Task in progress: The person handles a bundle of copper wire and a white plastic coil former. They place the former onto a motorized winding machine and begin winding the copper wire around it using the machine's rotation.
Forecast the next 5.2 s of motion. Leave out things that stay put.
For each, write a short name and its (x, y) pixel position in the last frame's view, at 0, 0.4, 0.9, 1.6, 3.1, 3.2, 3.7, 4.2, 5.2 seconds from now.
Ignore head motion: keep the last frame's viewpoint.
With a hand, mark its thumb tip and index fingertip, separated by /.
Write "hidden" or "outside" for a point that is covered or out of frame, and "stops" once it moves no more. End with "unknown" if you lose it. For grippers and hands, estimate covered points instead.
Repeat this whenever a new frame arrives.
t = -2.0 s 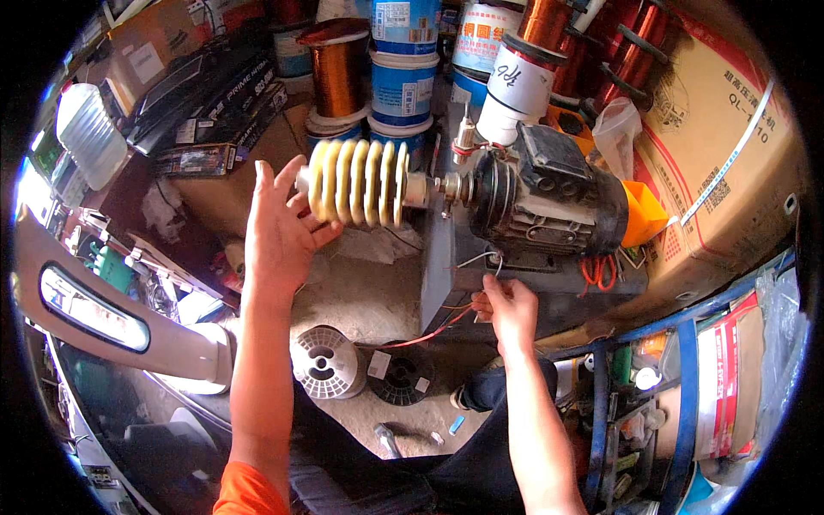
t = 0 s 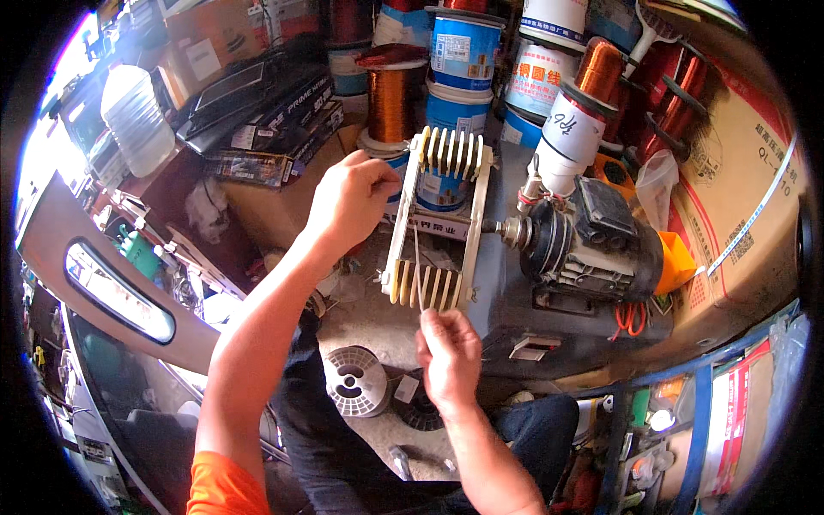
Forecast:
white grooved plastic coil former: (438, 219) (439, 221) (443, 224) (446, 224) (440, 220) (440, 220) (440, 221) (457, 205) (439, 234)
copper wire bundle with white guide sleeve: (418, 273) (404, 290) (405, 299) (407, 301) (403, 295) (403, 294) (401, 266) (406, 298) (381, 337)
left hand: (391, 184)/(390, 179) (404, 136)/(401, 134) (404, 124)/(402, 122) (402, 179)/(402, 177) (410, 135)/(407, 135) (409, 136)/(403, 138) (401, 158)/(415, 141) (411, 234)/(413, 219) (389, 287)/(383, 261)
right hand: (427, 315)/(426, 330) (405, 310)/(401, 312) (405, 312)/(401, 311) (406, 314)/(406, 322) (401, 321)/(401, 317) (402, 321)/(402, 316) (401, 321)/(399, 322) (399, 342)/(397, 349) (378, 362)/(377, 367)

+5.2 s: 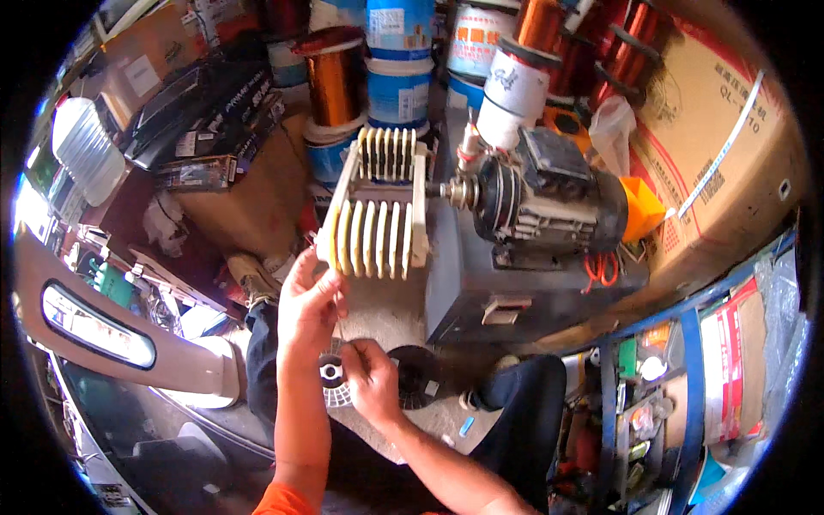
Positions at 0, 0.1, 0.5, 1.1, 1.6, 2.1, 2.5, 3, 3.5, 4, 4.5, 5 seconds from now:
white grooved plastic coil former: (376, 206) (371, 210) (382, 212) (386, 198) (375, 206) (347, 209) (335, 193) stops
copper wire bundle with white guide sleeve: (340, 322) (334, 325) (325, 316) (326, 307) (330, 305) (340, 313) (353, 273) (362, 286) (358, 289) stops
left hand: (336, 269)/(328, 244) (324, 262)/(322, 245) (311, 234)/(318, 231) (316, 222)/(322, 228) (325, 241)/(327, 236) (338, 259)/(330, 233) (356, 304)/(362, 293) (365, 314)/(367, 334) (361, 315)/(363, 337) stops
right hand: (344, 349)/(344, 353) (341, 346)/(342, 346) (465, 338)/(496, 322) (451, 329)/(487, 312) (458, 330)/(476, 314) (344, 346)/(343, 350) (358, 341)/(357, 346) (367, 337)/(361, 333) (365, 337)/(357, 332) (367, 343)/(357, 337) stops

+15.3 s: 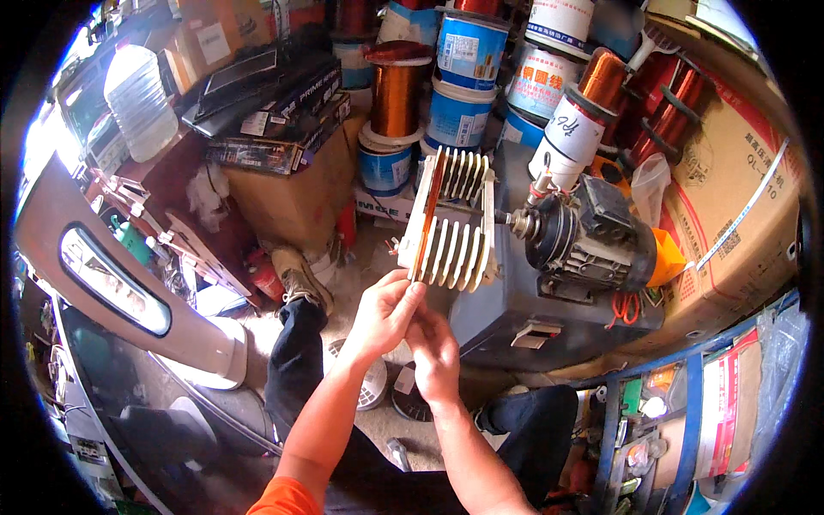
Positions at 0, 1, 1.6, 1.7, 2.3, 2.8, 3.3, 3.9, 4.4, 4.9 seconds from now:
copper wire bundle with white guide sleeve: (417, 274) (426, 290) stops
left hand: (421, 287)/(419, 308) (432, 314)/(432, 318) (433, 315)/(424, 335) (432, 317)/(422, 337) (430, 320)/(419, 341) (429, 320)/(423, 340) (431, 321)/(423, 342) (432, 321)/(420, 342) stops
right hand: (412, 323)/(410, 308) (422, 339)/(414, 351) (424, 340)/(417, 341) (425, 340)/(415, 351) (423, 344)/(413, 358) (422, 345)/(414, 360) (424, 344)/(414, 360) (425, 343)/(414, 363) (422, 345)/(415, 358) (422, 344)/(410, 353)

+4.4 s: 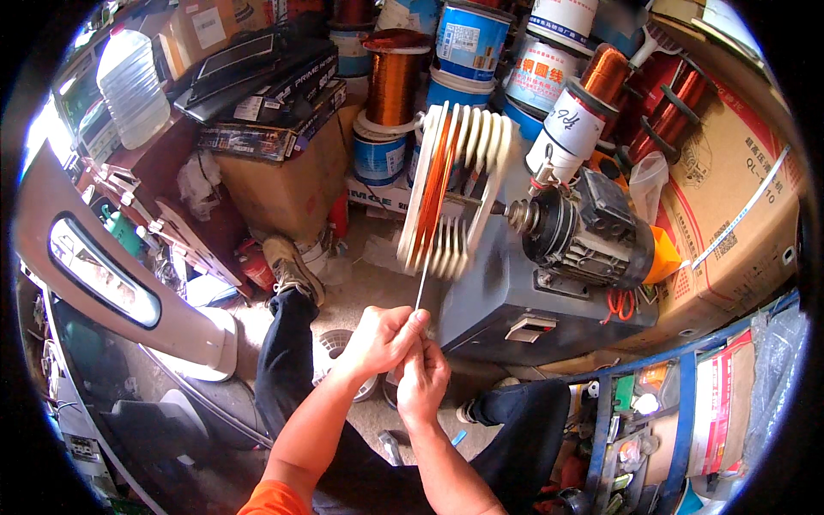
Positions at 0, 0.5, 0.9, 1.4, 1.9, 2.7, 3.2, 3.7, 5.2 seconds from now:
right hand: (415, 338)/(408, 351) (415, 336)/(403, 346) (411, 341)/(404, 335) (412, 340)/(404, 340) (410, 341)/(404, 336) (405, 342)/(399, 333) (414, 337)/(402, 355) stops

